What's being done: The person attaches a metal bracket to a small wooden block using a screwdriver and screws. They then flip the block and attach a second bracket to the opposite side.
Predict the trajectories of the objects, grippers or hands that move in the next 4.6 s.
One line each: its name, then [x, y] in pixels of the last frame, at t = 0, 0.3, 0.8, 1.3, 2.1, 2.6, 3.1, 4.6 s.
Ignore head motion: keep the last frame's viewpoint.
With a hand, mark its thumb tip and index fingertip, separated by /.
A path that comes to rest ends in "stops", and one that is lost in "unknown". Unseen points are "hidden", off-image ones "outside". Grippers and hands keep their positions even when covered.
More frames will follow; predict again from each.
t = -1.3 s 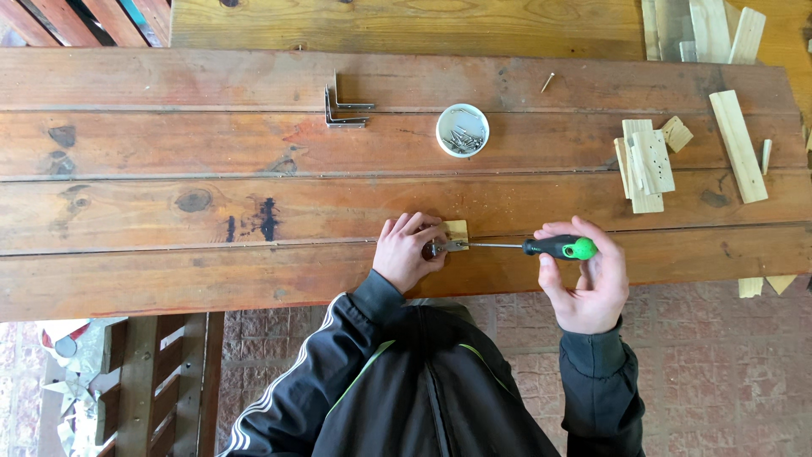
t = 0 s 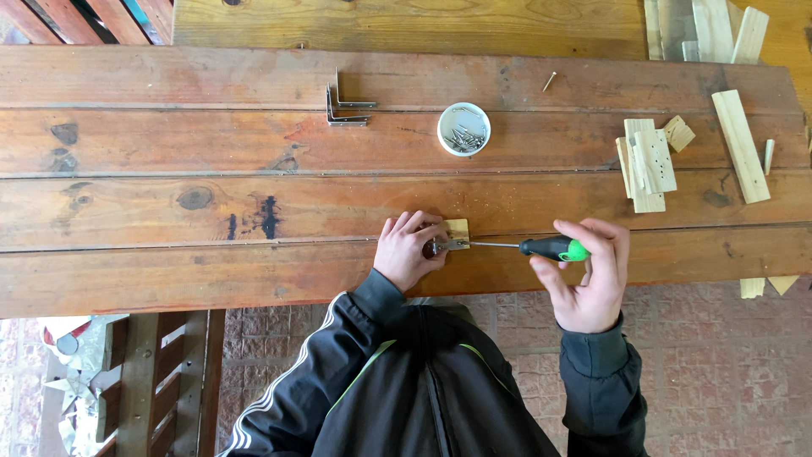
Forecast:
right hand: [536, 255]/[563, 222] [543, 251]/[582, 218] [545, 252]/[589, 224] [545, 256]/[581, 231] [550, 254]/[575, 234] [561, 245]/[567, 225] [544, 239]/[582, 212] [547, 239]/[578, 221]

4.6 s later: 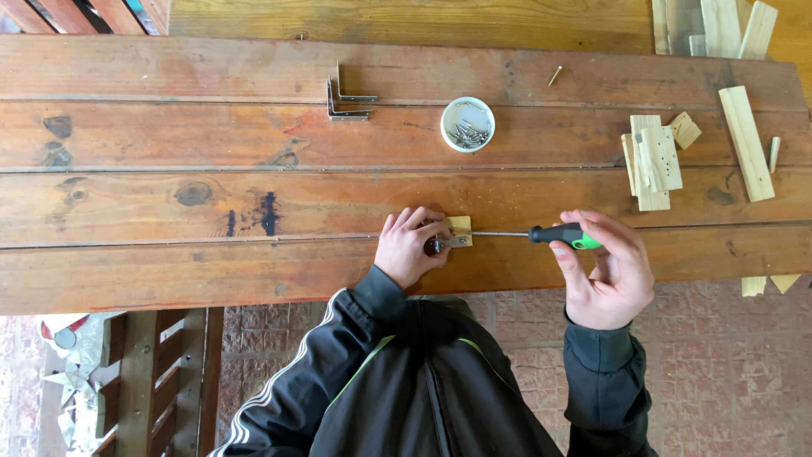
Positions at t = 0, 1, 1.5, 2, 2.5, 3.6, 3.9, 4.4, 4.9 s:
left hand: [444, 253]/[443, 240] [445, 252]/[443, 239] [445, 253]/[444, 239] [445, 253]/[444, 240] [445, 252]/[444, 240] [458, 249]/[457, 233] [467, 244]/[466, 237] stops
right hand: [553, 240]/[585, 222] [553, 244]/[594, 219] [560, 242]/[597, 222] [565, 240]/[590, 213] [553, 235]/[583, 211] [560, 238]/[589, 218] [557, 239]/[587, 220] [573, 241]/[585, 214] [555, 238]/[593, 204]

